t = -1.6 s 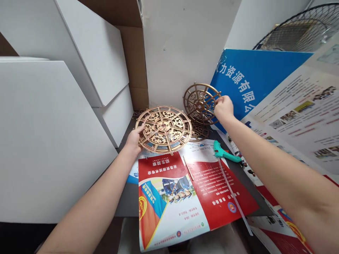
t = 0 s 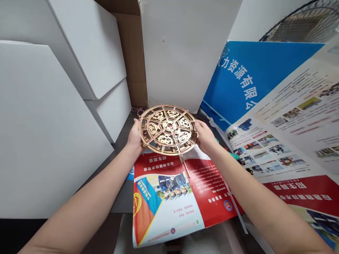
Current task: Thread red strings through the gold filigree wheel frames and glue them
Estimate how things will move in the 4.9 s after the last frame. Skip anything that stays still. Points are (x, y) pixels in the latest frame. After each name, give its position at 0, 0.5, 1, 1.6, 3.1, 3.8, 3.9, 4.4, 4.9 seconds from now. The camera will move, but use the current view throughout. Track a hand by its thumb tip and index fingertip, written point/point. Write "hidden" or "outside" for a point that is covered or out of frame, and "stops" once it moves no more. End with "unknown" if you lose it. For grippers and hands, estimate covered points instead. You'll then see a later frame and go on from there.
stack of gold filigree wheels: (168, 130) (174, 130) stops
gold filigree wheel with red string: (169, 126) (175, 128) (176, 129) (177, 129) (176, 129) stops
left hand: (138, 118)/(152, 118) (147, 119)/(156, 118) (143, 117)/(154, 115) (143, 117)/(154, 114) stops
right hand: (195, 120)/(193, 120) (204, 125)/(204, 120) (206, 125)/(203, 120) (208, 125)/(203, 122) (209, 125)/(204, 125) stops

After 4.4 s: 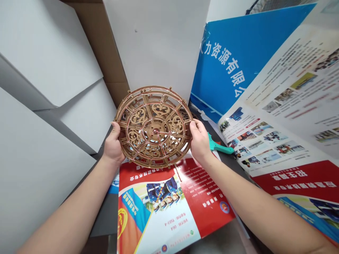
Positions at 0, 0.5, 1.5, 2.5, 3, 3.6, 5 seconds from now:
stack of gold filigree wheels: (155, 130) (156, 130) (158, 130) (158, 131) (158, 131) (158, 131) (143, 119)
gold filigree wheel with red string: (156, 131) (156, 131) (159, 131) (158, 133) (159, 132) (158, 132) (145, 118)
left hand: (114, 119)/(132, 117) (115, 119)/(133, 117) (118, 121)/(135, 119) (119, 120)/(135, 120) (119, 121)/(135, 120) (119, 120)/(136, 120) (98, 119)/(118, 115)
right hand: (192, 121)/(188, 122) (192, 121)/(188, 122) (191, 122)/(188, 125) (190, 122)/(188, 126) (190, 122)/(188, 126) (190, 122)/(188, 126) (172, 147)/(168, 135)

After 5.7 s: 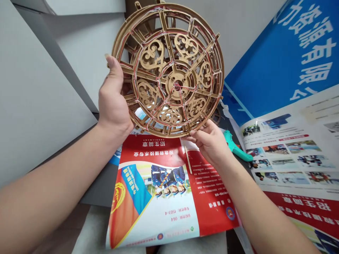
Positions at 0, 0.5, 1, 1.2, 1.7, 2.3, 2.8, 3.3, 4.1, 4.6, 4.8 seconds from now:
stack of gold filigree wheels: (174, 83) (177, 84) (177, 85) (172, 82) (169, 99) (159, 147) stops
gold filigree wheel with red string: (178, 85) (180, 88) (181, 88) (175, 82) (172, 93) (162, 144) (163, 144) (163, 144) (163, 144) (166, 154) (168, 158)
teal hot glue gun: (232, 145) (232, 145) (232, 145) (232, 145) (232, 145) (229, 142) (252, 142) (305, 170) (275, 183) (260, 190) (266, 202)
left hand: (110, 52)/(139, 45) (109, 52)/(139, 58) (112, 55)/(139, 57) (107, 53)/(140, 52) (118, 72)/(143, 80) (130, 170)/(132, 154) (199, 231)/(195, 214) (172, 180)/(187, 183) (176, 186)/(189, 190) (192, 205)/(196, 202) (195, 209)/(197, 208)
right hand: (188, 131)/(193, 120) (186, 130)/(191, 119) (186, 130)/(192, 120) (193, 131)/(195, 118) (234, 103)/(229, 105) (231, 149)/(231, 144) (250, 157)/(245, 144) (305, 182)/(283, 163) unknown

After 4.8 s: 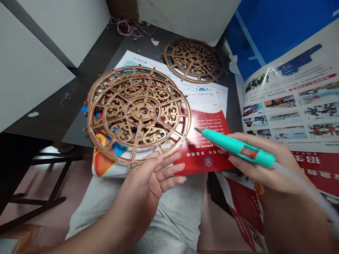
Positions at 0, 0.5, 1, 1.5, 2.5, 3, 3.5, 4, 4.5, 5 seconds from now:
gold filigree wheel with red string: (143, 111) (146, 115) (148, 115) stops
left hand: (164, 153)/(166, 153) (174, 157)/(177, 156) (175, 160)/(178, 154) (175, 160)/(178, 152) (174, 160)/(178, 153) (171, 159)/(177, 152) stops
right hand: (229, 157)/(224, 144) (216, 159)/(232, 158) (211, 162)/(227, 162) (209, 160)/(227, 159) (210, 158)/(219, 151) (210, 157)/(221, 151) unknown

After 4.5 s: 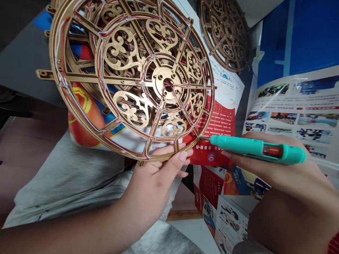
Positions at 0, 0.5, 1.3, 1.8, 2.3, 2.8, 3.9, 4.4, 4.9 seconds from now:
teal hot glue gun: (256, 148) (256, 148) (261, 151) (264, 155) (320, 139) (237, 95) stops
left hand: (187, 149)/(195, 144) (187, 150)/(194, 144) (188, 149)/(195, 144) (190, 149)/(193, 144) (188, 152)/(186, 149) (98, 77)/(107, 72) unknown

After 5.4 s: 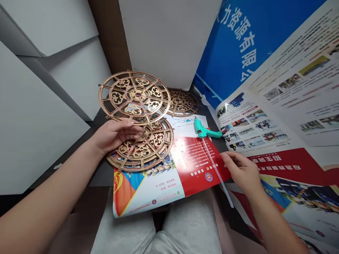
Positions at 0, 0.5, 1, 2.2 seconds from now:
gold filigree wheel with red string: (137, 95) (134, 92) (132, 91) (139, 82)
left hand: (133, 125)/(136, 124) (130, 121)/(132, 121) (134, 122)/(136, 124) (149, 109)/(151, 112)
right hand: (223, 155)/(221, 157) (217, 158)/(213, 153) (170, 153)/(166, 154) (182, 128)/(184, 126)

